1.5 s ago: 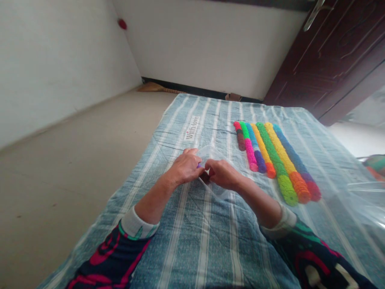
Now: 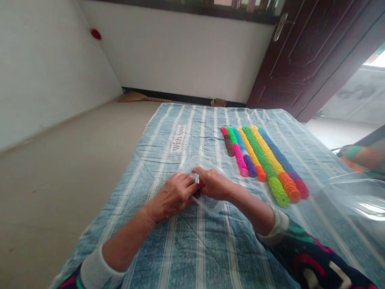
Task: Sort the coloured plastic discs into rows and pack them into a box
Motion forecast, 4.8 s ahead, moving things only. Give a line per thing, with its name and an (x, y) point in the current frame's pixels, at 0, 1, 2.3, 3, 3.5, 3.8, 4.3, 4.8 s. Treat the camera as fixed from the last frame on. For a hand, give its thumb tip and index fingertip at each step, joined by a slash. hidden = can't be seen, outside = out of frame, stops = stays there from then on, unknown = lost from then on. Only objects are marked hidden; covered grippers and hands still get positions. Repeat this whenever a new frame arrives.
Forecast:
stack of brown plastic discs: (231, 152) (231, 152) (231, 152) (230, 151) (229, 150) (229, 149) (229, 148) (208, 193)
right hand: (201, 188)/(191, 173) (198, 190)/(190, 179) (205, 180)/(199, 170) (233, 152)/(230, 149) (232, 152)/(229, 149) unknown

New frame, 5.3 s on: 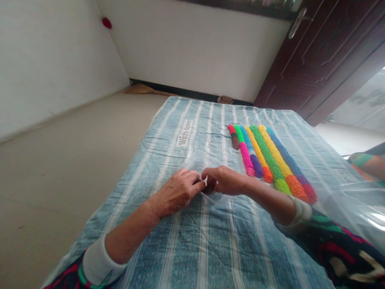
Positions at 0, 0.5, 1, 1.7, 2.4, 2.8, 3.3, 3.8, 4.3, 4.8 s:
stack of brown plastic discs: (210, 185) (206, 187) (206, 187) (205, 189) (206, 192) stops
left hand: (200, 188)/(203, 187) (199, 187)/(202, 185) (205, 198)/(205, 186) (204, 195)/(206, 186) (204, 196)/(206, 188) (205, 195)/(207, 189) (205, 194)/(207, 189) (200, 194)/(206, 193) stops
right hand: (215, 189)/(201, 185) (209, 187)/(195, 174) (210, 188)/(196, 164) (209, 189)/(197, 165) (210, 188)/(196, 169) (209, 189)/(196, 175) (210, 190)/(197, 180) (239, 143)/(233, 139) (237, 147)/(235, 140) (236, 148)/(234, 140)

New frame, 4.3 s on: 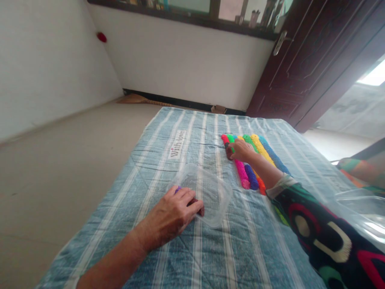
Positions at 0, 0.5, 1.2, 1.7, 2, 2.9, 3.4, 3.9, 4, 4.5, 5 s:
stack of brown plastic discs: (229, 153) (229, 154) (229, 155) (228, 154) (222, 182) (210, 218) stops
right hand: (232, 157)/(229, 151) (231, 159)/(228, 150) (233, 157)/(229, 153) (231, 155)/(229, 155) (224, 182)/(221, 183) (217, 210)/(206, 218) (218, 206)/(204, 206) (219, 207)/(208, 209) (219, 207)/(210, 210) stops

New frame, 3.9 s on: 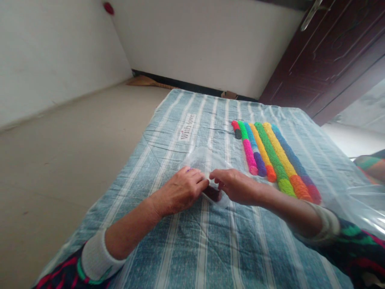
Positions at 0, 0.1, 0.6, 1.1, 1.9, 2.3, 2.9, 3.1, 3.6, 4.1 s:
left hand: (204, 189)/(204, 189) (204, 189)/(203, 189) (204, 187)/(203, 188) (202, 185)/(204, 184) (190, 176)/(193, 156) (194, 166)/(190, 148) (190, 163)/(188, 152) stops
right hand: (225, 187)/(214, 187) (225, 187)/(216, 189) (225, 189)/(216, 189) (225, 189)/(218, 190) (240, 143)/(237, 141) (249, 135)/(245, 133) (237, 138)/(236, 131) (236, 138)/(235, 131) (236, 138)/(233, 126) (236, 138)/(233, 129)

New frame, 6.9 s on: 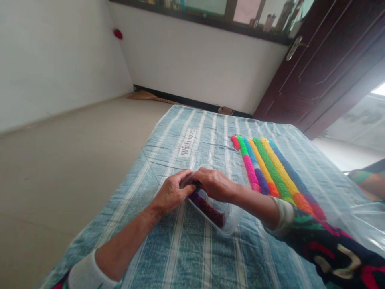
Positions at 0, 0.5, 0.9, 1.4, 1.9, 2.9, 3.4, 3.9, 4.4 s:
stack of red plastic discs: (236, 144) (236, 144) (236, 144) (236, 143) (236, 143) (235, 143) (235, 143) (234, 143) (205, 192)
right hand: (202, 184)/(193, 183) (218, 161)/(215, 160) (238, 147)/(233, 139) (238, 149)/(231, 140) (238, 148)/(231, 140) (237, 148)/(233, 140) (237, 147)/(234, 141) (234, 147)/(233, 145) (209, 189)/(205, 195)

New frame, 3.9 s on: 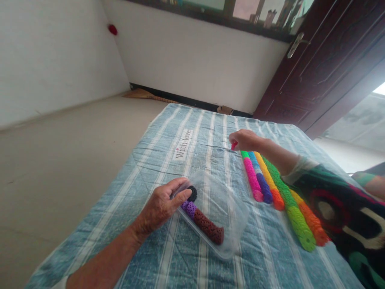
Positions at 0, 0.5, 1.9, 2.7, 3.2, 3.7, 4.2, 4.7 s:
stack of red plastic discs: (234, 145) (201, 206) (198, 202) (195, 199) stops
right hand: (234, 150)/(233, 147) (206, 199)/(201, 206) (205, 199)/(193, 197) (239, 145)/(234, 141) (236, 144)/(229, 137) (236, 145)/(229, 140) stops

